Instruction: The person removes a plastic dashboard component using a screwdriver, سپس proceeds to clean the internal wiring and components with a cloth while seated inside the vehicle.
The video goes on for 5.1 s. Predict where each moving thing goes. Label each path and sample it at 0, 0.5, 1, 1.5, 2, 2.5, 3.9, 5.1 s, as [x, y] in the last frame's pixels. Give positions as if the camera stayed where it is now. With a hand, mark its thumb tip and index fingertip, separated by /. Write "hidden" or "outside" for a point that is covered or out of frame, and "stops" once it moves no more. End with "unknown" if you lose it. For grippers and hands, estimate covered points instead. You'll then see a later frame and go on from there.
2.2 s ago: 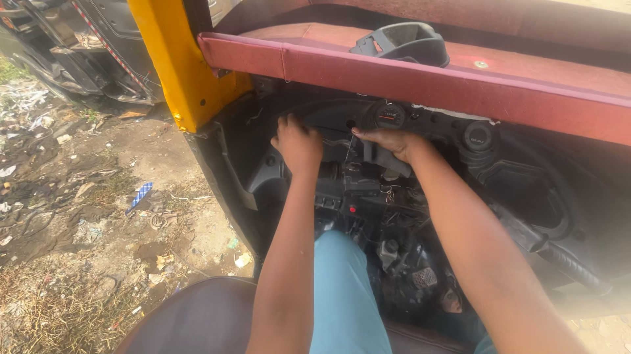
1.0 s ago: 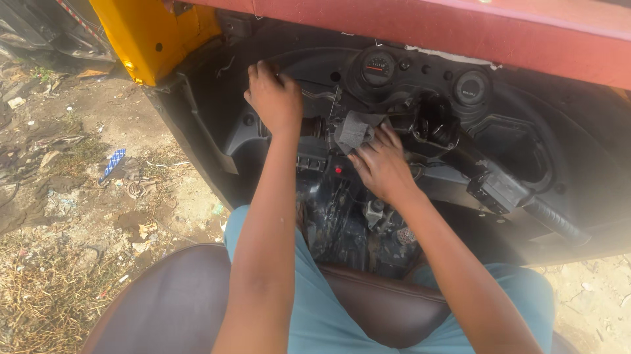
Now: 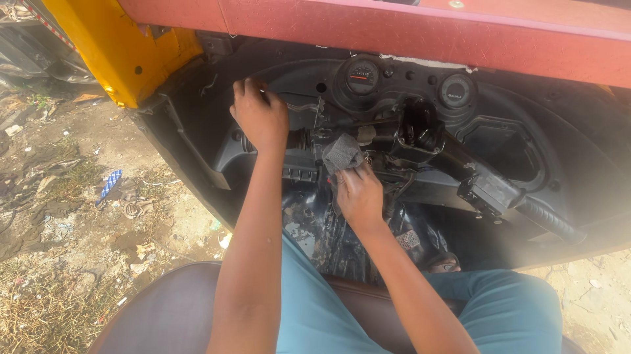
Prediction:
grey cleaning cloth: [342, 154] [362, 169] [333, 190] [353, 186] [382, 179] [373, 176] [350, 175] [347, 175]
right hand: [339, 172]/[339, 165] [358, 182]/[363, 192] [357, 167]/[339, 163] [374, 166]/[355, 159] [412, 171]/[398, 153] [400, 166]/[386, 153] [379, 161]/[378, 160] [371, 149]/[360, 139]

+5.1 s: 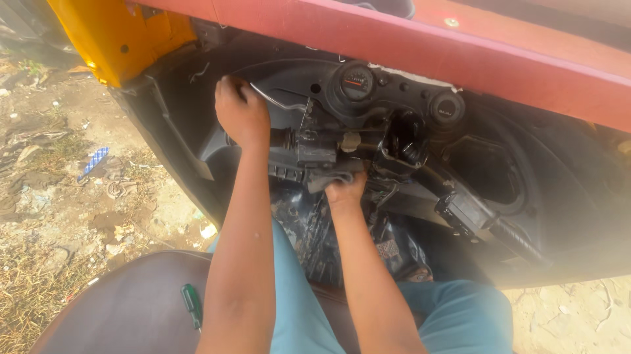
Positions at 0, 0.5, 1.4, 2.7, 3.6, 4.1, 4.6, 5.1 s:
grey cleaning cloth: [332, 177] [363, 202] [348, 168] [350, 178] [346, 176] [301, 176] [338, 184] [350, 208]
left hand: [243, 86]/[245, 85] [248, 86]/[250, 84] [248, 88]/[249, 84] [249, 87]/[250, 87] [253, 87]/[256, 87] [254, 85]/[256, 85] [257, 86]/[259, 86] [250, 82]/[252, 84]
right hand: [358, 153]/[348, 142] [394, 189]/[378, 185] [360, 169]/[362, 160] [360, 184]/[361, 176] [353, 166]/[356, 155] [315, 172]/[313, 159] [351, 171]/[340, 166] [376, 195]/[364, 187]

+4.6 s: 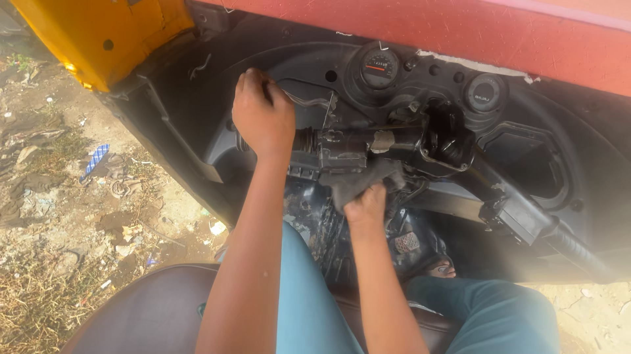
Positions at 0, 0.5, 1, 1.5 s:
grey cleaning cloth: [359, 183] [373, 209] [478, 232] [462, 227]
right hand: [373, 168]/[360, 163] [402, 195]/[387, 186] [520, 225]/[509, 203] [504, 217]/[490, 198]

